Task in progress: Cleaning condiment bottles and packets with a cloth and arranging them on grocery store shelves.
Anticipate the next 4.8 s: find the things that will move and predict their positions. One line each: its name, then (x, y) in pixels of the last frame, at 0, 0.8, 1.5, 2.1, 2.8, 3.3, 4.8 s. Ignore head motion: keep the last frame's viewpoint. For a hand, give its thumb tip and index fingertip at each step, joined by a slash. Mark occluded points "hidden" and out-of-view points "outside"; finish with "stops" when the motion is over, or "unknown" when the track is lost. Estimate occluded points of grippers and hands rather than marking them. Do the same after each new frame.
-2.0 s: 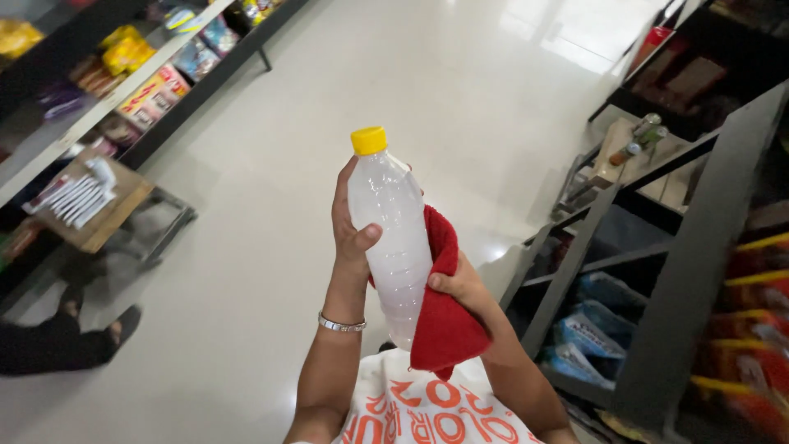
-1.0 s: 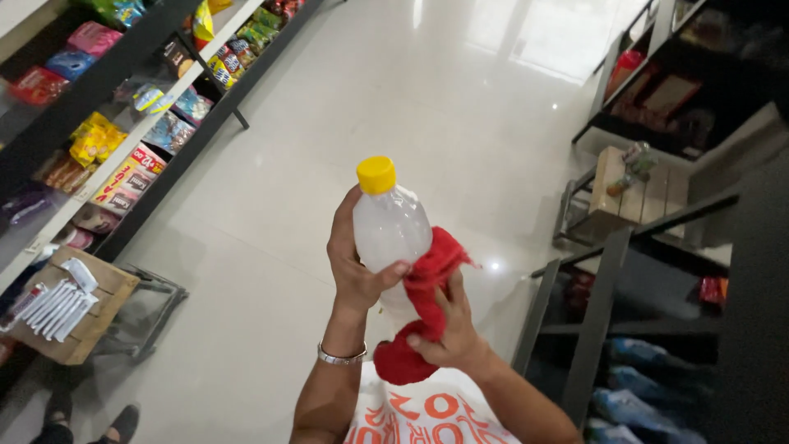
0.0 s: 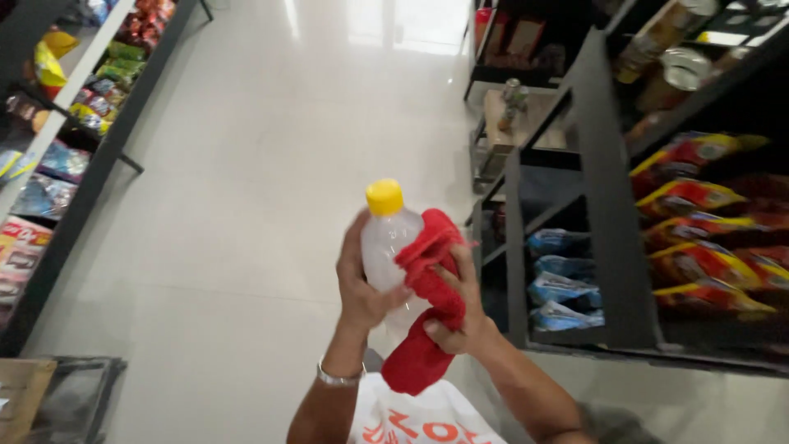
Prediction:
clear vinegar bottle with yellow cap: (392, 253) (389, 394) (410, 411) (428, 385) (432, 368) (468, 437) outside
red cleaning cloth: (429, 296) (431, 391) (450, 439) (470, 402) (448, 425) outside outside
left hand: (413, 281)/(372, 210) (404, 417)/(398, 332) outside/(436, 361) (454, 431)/(435, 326) (447, 406)/(419, 311) outside/(456, 372) outside
right hand: (428, 321)/(427, 258) (414, 372)/(407, 315) outside/(444, 405) (467, 428)/(483, 370) (419, 442)/(469, 393) outside/(486, 408) outside

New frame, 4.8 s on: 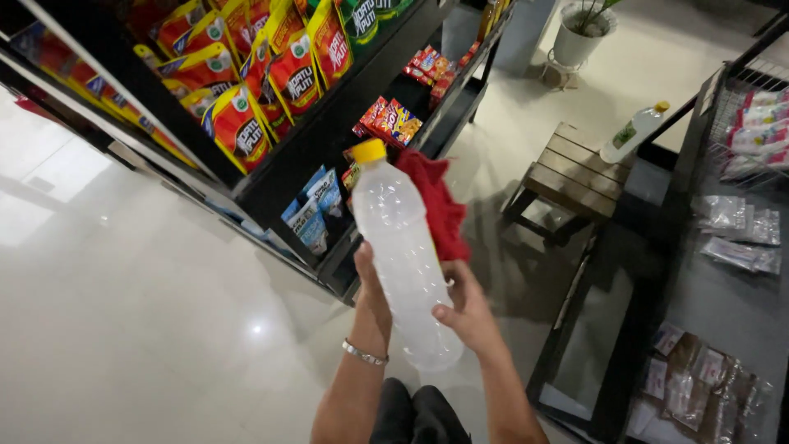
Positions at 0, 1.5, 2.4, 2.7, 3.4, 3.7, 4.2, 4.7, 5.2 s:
clear vinegar bottle with yellow cap: (404, 257) (489, 1) outside outside outside outside hidden hidden hidden
clear vinegar bottle with yellow cap: (632, 133) (632, 133) (632, 133) (632, 133) (632, 133) (632, 133) (632, 133) (636, 139) (603, 154)
red cleaning cloth: (438, 203) hidden outside outside outside outside (587, 60) (667, 139) (635, 105)
left hand: (361, 243)/(399, 225) (504, 17)/(475, 5) (482, 1)/outside outside outside (500, 2)/(483, 3) (591, 28)/(564, 42) (667, 97)/(658, 80) (639, 98)/(641, 85)
right hand: (433, 309)/(437, 273) (500, 44)/(495, 11) outside outside outside outside (588, 80)/(584, 75) (685, 125)/(674, 141) (651, 100)/(632, 107)

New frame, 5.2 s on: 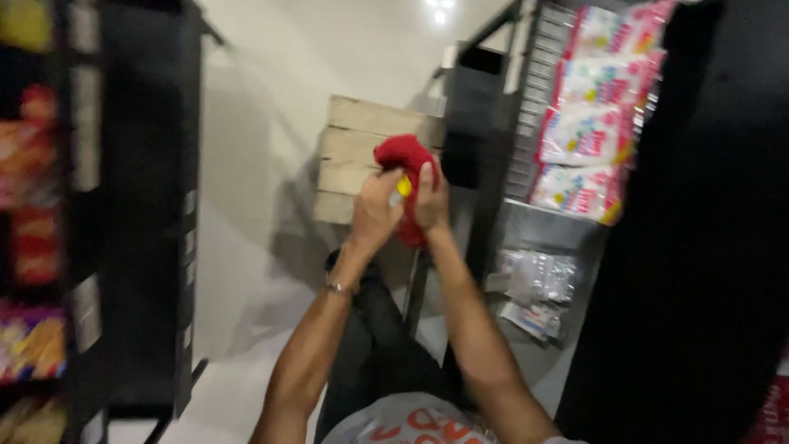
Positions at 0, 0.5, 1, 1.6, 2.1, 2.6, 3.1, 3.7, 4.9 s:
clear vinegar bottle with yellow cap: (399, 190) (257, 340) outside outside outside outside outside outside outside
red cleaning cloth: (409, 166) (292, 289) outside outside outside outside outside outside outside
left hand: (401, 194)/(399, 168) outside/(169, 419) outside outside outside outside outside outside outside
right hand: (426, 165)/(409, 158) (251, 266)/(250, 264) outside outside outside outside outside outside outside

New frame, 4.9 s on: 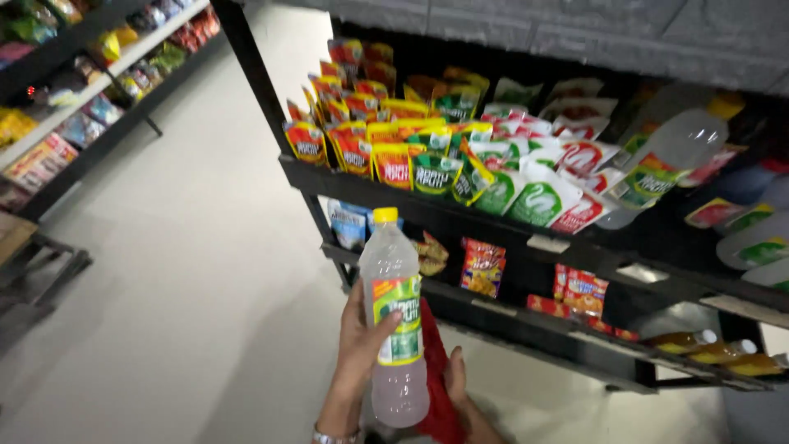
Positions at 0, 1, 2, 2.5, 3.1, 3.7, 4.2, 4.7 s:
clear vinegar bottle with yellow cap: (394, 321) (340, 284) (383, 263) (368, 295) (372, 316) (435, 333) (445, 340) (569, 312)
red cleaning cloth: (438, 376) (424, 291) (448, 346) (401, 336) (420, 382) (477, 324) (467, 329) (508, 269)
left hand: (402, 314)/(378, 272) (355, 284)/(338, 268) (382, 273)/(350, 220) (393, 324)/(370, 282) (380, 343)/(353, 299) (417, 337)/(410, 298) (442, 341)/(436, 307) (552, 350)/(528, 287)
right hand: (455, 343)/(418, 331) (423, 316)/(426, 268) (416, 328)/(418, 278) (388, 337)/(397, 275) (441, 340)/(407, 334) (497, 323)/(471, 308) (475, 338)/(506, 310) (508, 353)/(580, 321)

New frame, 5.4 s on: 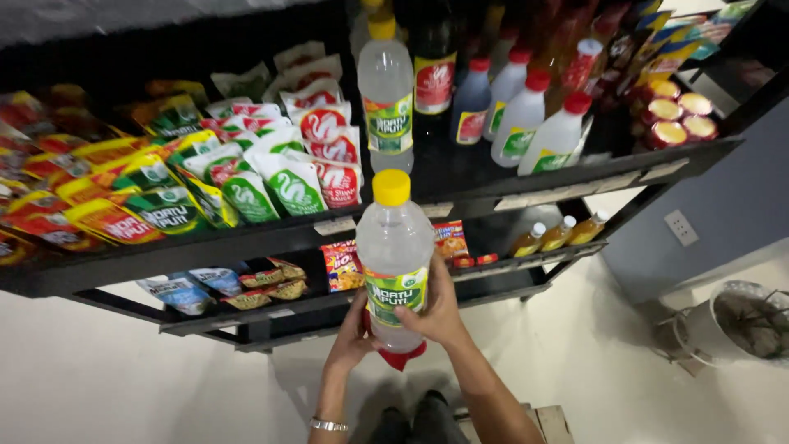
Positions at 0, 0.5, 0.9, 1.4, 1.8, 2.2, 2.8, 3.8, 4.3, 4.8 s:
clear vinegar bottle with yellow cap: (396, 265) (410, 262) (456, 215) (470, 77) (442, 92) (443, 94) (425, 92) stops
red cleaning cloth: (397, 354) (430, 338) (396, 282) (403, 317) (426, 326) (434, 338) (365, 309) (316, 349) (297, 352) (219, 270)
left hand: (384, 348)/(374, 287) (426, 332)/(386, 286) (424, 302)/(388, 256) (417, 322)/(402, 285) (433, 336)/(430, 298) (446, 344)/(442, 305) (346, 301)/(338, 279) (310, 339)/(300, 303) (298, 339)/(292, 297) (234, 266)/(211, 226)
right hand: (396, 311)/(422, 246) (410, 309)/(427, 252) (427, 266)/(442, 229) (435, 127)/(470, 88) (418, 129)/(453, 89) (427, 154)/(444, 129) (379, 250)/(385, 208) (330, 335)/(341, 309) (321, 174)/(306, 114) (321, 166)/(299, 110)

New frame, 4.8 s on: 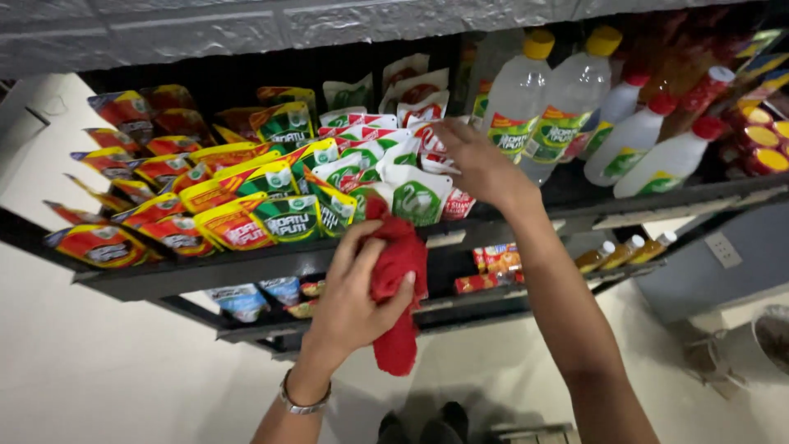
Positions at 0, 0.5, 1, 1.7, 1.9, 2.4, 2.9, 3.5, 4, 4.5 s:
red cleaning cloth: (397, 281) (398, 211) (403, 119) (400, 129) (406, 138) (360, 97) (379, 102) (587, 432) outside outside
bunch of red and white sauce pouches: (446, 179) (446, 179) (446, 179) (438, 171) (433, 179) (447, 175) (508, 221) outside outside outside
bunch of red and white sauce pouches: (417, 92) (417, 92) (417, 92) (432, 94) (436, 106) (455, 84) (537, 115) (656, 421) outside outside
left hand: (410, 277)/(391, 237) (423, 153)/(407, 140) (410, 60)/(404, 54) (412, 74)/(407, 75) (433, 84)/(420, 87) (420, 94)/(421, 95) (465, 135)/(475, 111) (631, 399)/(628, 398) outside outside
right hand: (448, 177)/(437, 121) (441, 166)/(428, 100) (423, 166)/(424, 112) (421, 157)/(435, 134) (432, 146)/(440, 146) (469, 143)/(453, 135) (554, 194)/(540, 161) outside outside outside

